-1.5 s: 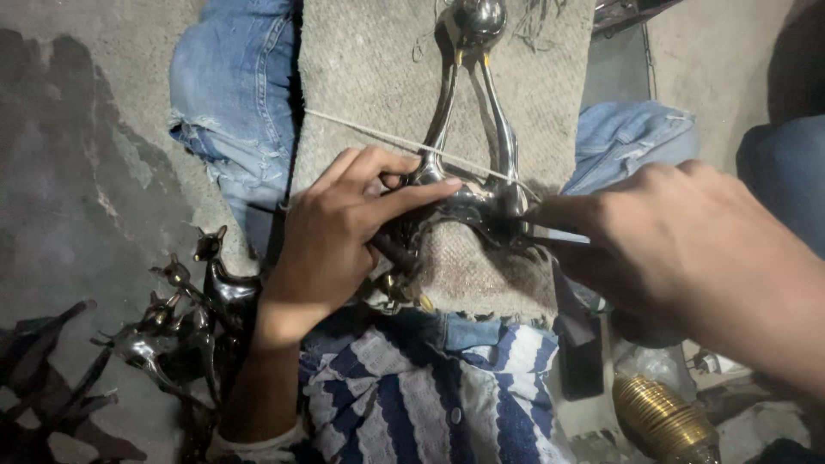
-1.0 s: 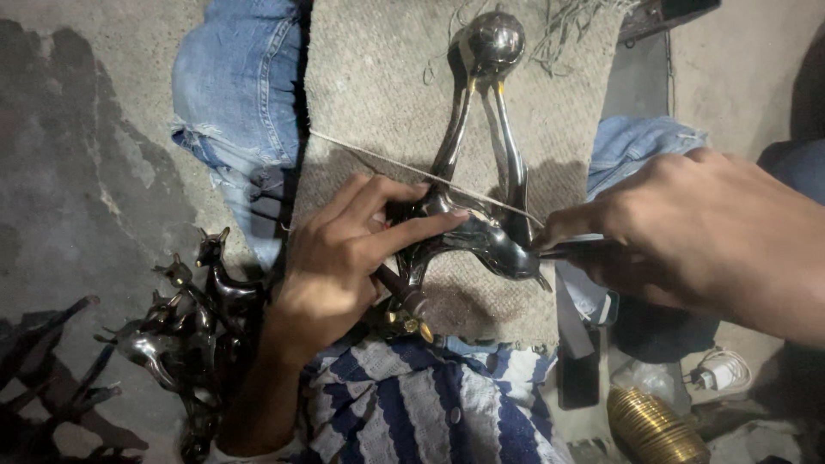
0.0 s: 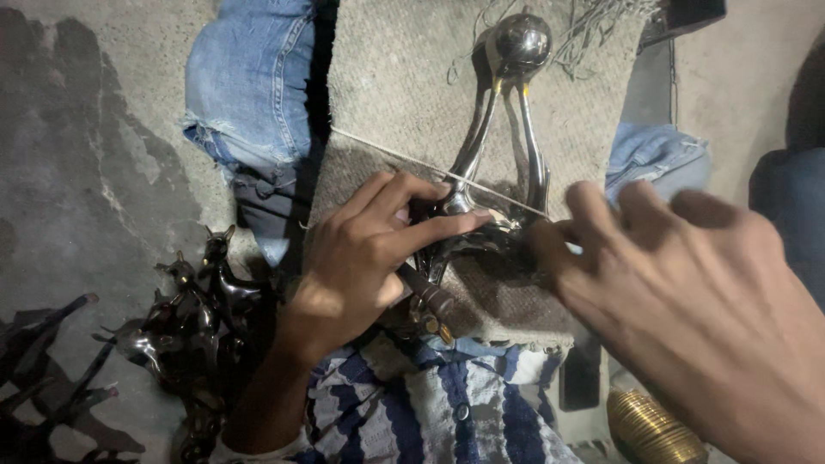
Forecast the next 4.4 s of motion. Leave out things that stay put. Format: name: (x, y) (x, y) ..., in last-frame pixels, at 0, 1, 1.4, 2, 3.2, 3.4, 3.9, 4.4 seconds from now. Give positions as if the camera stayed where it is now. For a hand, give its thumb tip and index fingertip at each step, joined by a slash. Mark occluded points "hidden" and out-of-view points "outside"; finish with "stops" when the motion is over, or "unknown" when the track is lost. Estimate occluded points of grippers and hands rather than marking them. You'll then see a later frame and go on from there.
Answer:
shiny dark metal deer figurine on a ball base: (492, 213) (495, 215) (488, 210) (477, 201) (416, 205) (410, 211) (441, 205) (444, 246)
metal divider compass: (562, 245) (555, 245) (590, 239) (598, 213) (612, 253) (618, 222) (567, 256) (500, 296)
dark metal engraving chisel: (424, 289) (422, 296) (414, 275) (369, 260) (332, 327) (320, 314) (375, 263) (346, 262)
left hand: (411, 236)/(477, 211) (410, 223)/(475, 223) (406, 206)/(474, 204) (396, 213)/(435, 175) (345, 282)/(358, 251) (331, 286)/(343, 264) (336, 258)/(339, 239) (335, 207)/(376, 190)
right hand: (631, 263)/(563, 221) (639, 242)/(647, 221) (591, 260)/(597, 220) (615, 233)/(608, 205) (523, 269)/(531, 229) (569, 225)/(626, 145) (552, 277)/(561, 223) (466, 334)/(505, 267)

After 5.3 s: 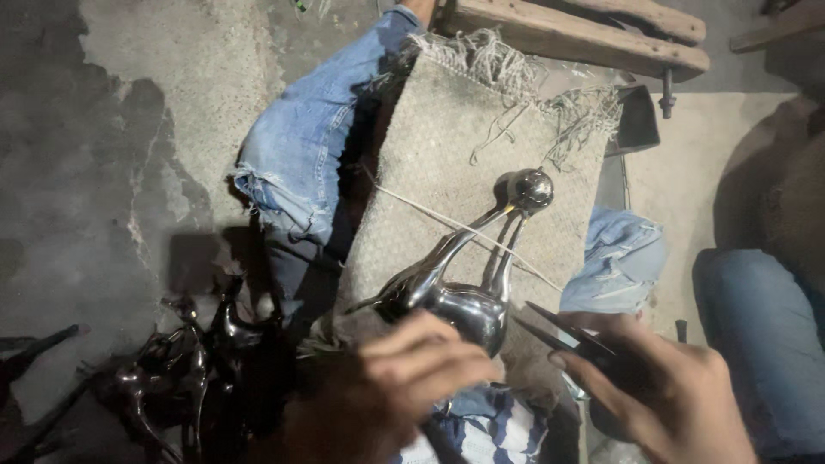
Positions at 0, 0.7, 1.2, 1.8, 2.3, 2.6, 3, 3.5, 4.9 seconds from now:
metal divider compass: (574, 340) (564, 345) (551, 341) (551, 351) (539, 350) (525, 329) (545, 335) (518, 316) (486, 321)
dark metal engraving chisel: (436, 436) (499, 421) (489, 424) (486, 434) (487, 445) (392, 380) (391, 314) (404, 298) (412, 270)
left hand: (491, 396)/(501, 355) (497, 429)/(501, 350) (474, 387)/(493, 359) (476, 381)/(499, 347) (474, 378)/(501, 362) (406, 354)/(440, 304) (413, 276)/(429, 257) (400, 268)/(436, 244) (396, 251)/(443, 235)
right hand: (569, 367)/(571, 321) (560, 370)/(563, 331) (552, 367)/(540, 314) (567, 396)/(540, 335) (569, 350)/(522, 322) (572, 312)/(578, 316) (537, 348)/(529, 296) (551, 341)/(583, 337) (505, 431)/(462, 369)

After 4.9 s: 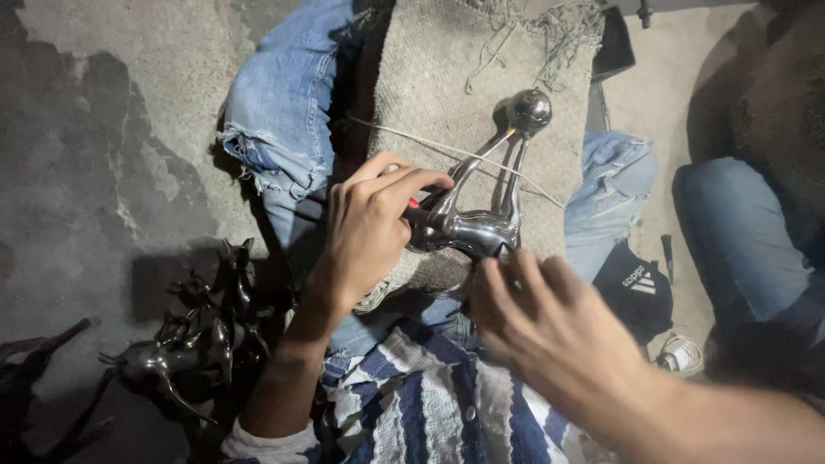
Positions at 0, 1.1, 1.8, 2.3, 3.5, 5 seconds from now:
shiny dark metal deer figurine on a ball base: (477, 219) (478, 235) (478, 229) (478, 224) (466, 240) (458, 225)
metal divider compass: (494, 258) (531, 264) (552, 251) (510, 246) (456, 243) hidden
dark metal engraving chisel: (418, 217) (417, 247) (425, 346) (444, 326) (406, 333) (381, 298)
left hand: (399, 201)/(444, 176) (397, 218)/(435, 196) (426, 286)/(456, 273) (412, 275)/(457, 253) (386, 259)/(410, 242) (382, 264)/(394, 219)
right hand: (526, 354)/(477, 306) (604, 236)/(582, 247) (529, 272)/(531, 221) (502, 266)/(498, 239) (539, 208)/(547, 239) (500, 226)/(525, 209)

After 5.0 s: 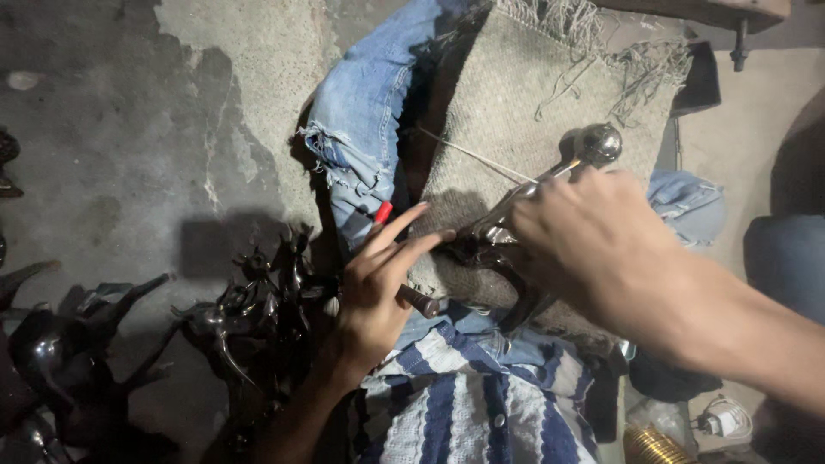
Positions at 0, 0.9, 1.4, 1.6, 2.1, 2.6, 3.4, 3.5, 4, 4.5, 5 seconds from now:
shiny dark metal deer figurine on a ball base: (500, 242) (499, 248) (541, 242) (542, 242) (534, 231) (537, 247) (524, 268) (523, 267) (508, 232) (493, 236) (474, 231)
metal divider compass: hidden hidden hidden (506, 278) (508, 285) (510, 293) (625, 256) (640, 251) (721, 225) hidden hidden
dark metal engraving chisel: (415, 299) (318, 299) (430, 308) (455, 310) (439, 297) (438, 300) (431, 294) (430, 290) (292, 193) (536, 164) (534, 169)
flat wooden striking stick: hidden hidden hidden hidden hidden hidden hidden hidden (612, 355) (612, 355) (587, 342)
left hand: (420, 267)/(440, 227) (336, 230)/(374, 211) (464, 270)/(466, 229) (494, 268)/(491, 221) (483, 297)/(470, 224) (457, 297)/(474, 236) (446, 250)/(448, 238) (443, 249)/(444, 233) (302, 172)/(297, 140) (549, 196)/(555, 146) (544, 212)/(546, 173)
right hand: (542, 250)/(570, 237) (540, 242)/(512, 197) (500, 351)/(486, 287) (517, 373)/(502, 320) (554, 303)/(519, 240) (534, 329)/(529, 272) (573, 249)/(528, 239) (580, 240)/(556, 232) (693, 220)/(712, 186) (637, 285)/(655, 273) (549, 275)/(548, 243)

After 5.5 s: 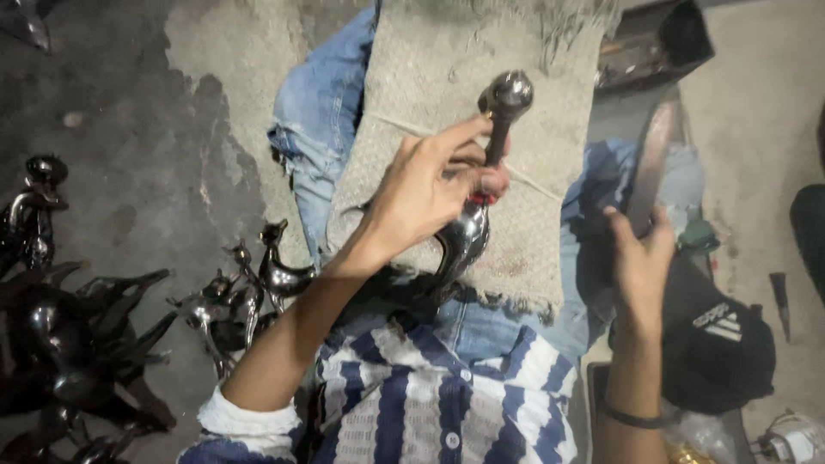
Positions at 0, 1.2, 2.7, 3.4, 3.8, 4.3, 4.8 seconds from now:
shiny dark metal deer figurine on a ball base: (467, 227) (484, 232) (454, 197) (484, 224) (481, 226) (485, 226) (490, 225)
dark metal engraving chisel: (498, 135) (515, 146) (609, 250) (597, 265) (598, 263) (597, 263) (608, 275)
flat wooden striking stick: (650, 174) (614, 118) hidden hidden hidden hidden hidden
left hand: (493, 168)/(508, 125) (515, 175)/(529, 143) (431, 305)/(422, 274) (505, 337)/(500, 329) (509, 330)/(491, 326) (510, 331)/(493, 328) (514, 336)/(498, 326)
right hand: (619, 203)/(649, 186) (658, 177)/(647, 104) (589, 234)/(652, 232) (564, 254)/(599, 243) (564, 252)/(590, 242) (567, 250)/(591, 271) (571, 257)/(593, 299)

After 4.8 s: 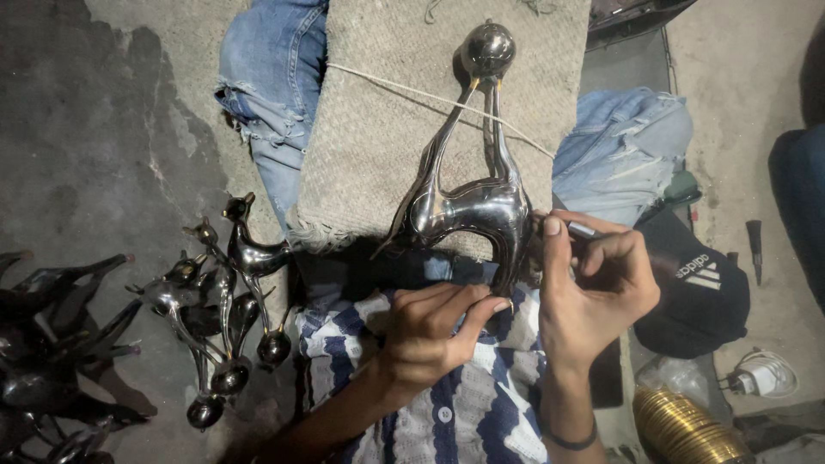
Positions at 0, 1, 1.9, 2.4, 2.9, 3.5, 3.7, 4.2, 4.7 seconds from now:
dark metal engraving chisel: (596, 237) (594, 266) (597, 284) (595, 284) (601, 277) (596, 281) (602, 283) (600, 288) (590, 287)
right hand: (558, 221)/(581, 262) (554, 243)/(568, 293) (531, 252)/(544, 288) (532, 283)/(540, 279) (532, 264)/(553, 286) (531, 268)/(551, 281) (532, 268)/(561, 295) (536, 270)/(581, 320) (537, 269)/(571, 310)

